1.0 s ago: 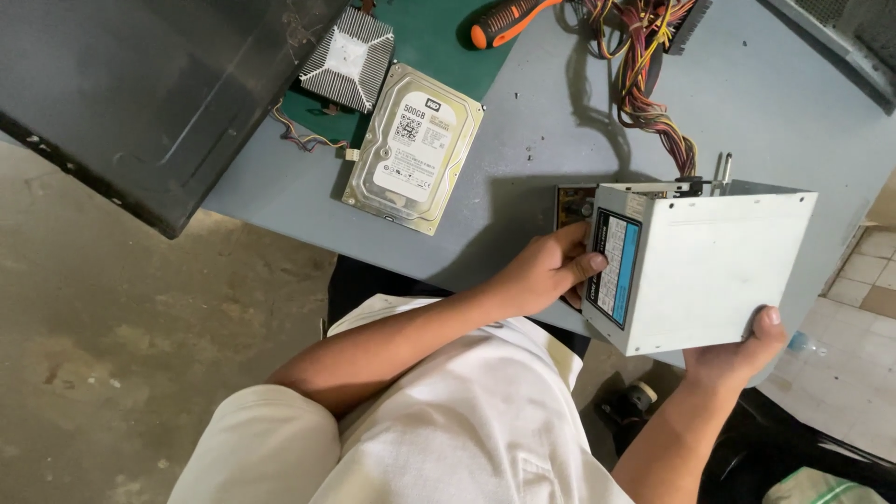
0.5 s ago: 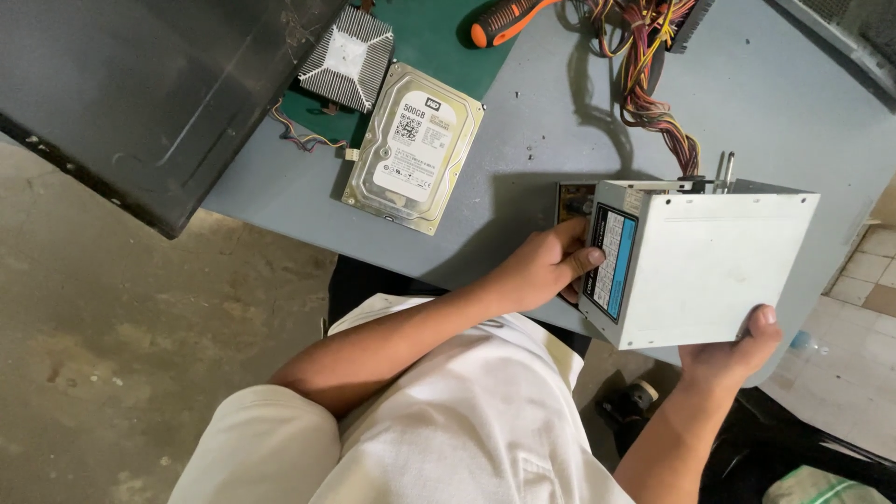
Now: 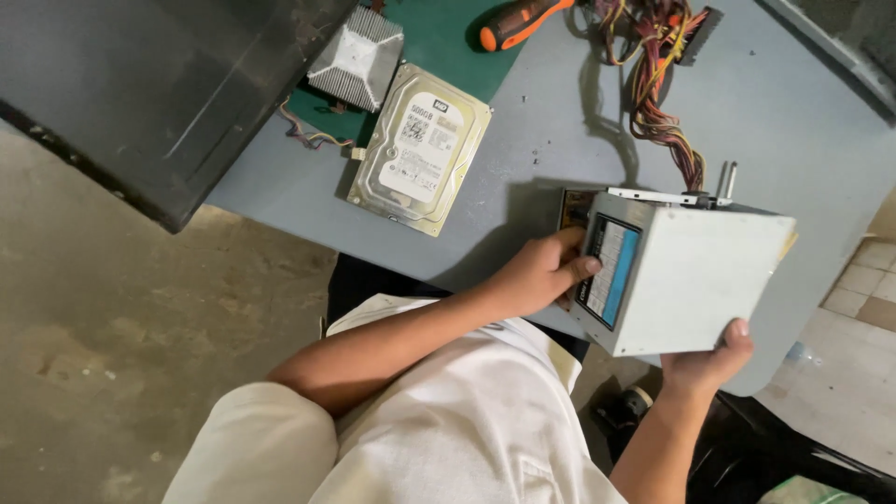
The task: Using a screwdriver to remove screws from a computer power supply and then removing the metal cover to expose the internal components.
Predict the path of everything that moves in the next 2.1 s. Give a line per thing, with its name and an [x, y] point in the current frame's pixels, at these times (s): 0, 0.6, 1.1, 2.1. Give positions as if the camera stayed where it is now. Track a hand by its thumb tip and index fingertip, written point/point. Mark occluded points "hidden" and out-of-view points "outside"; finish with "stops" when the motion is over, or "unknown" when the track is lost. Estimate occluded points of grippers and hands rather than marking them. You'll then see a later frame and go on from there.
left hand: [602, 259]/[593, 260] [606, 253]/[595, 256] [600, 242]/[604, 256] [613, 231]/[570, 231]
right hand: [737, 317]/[720, 261] [752, 330]/[734, 264] [752, 316]/[736, 251] [761, 325]/[725, 257]

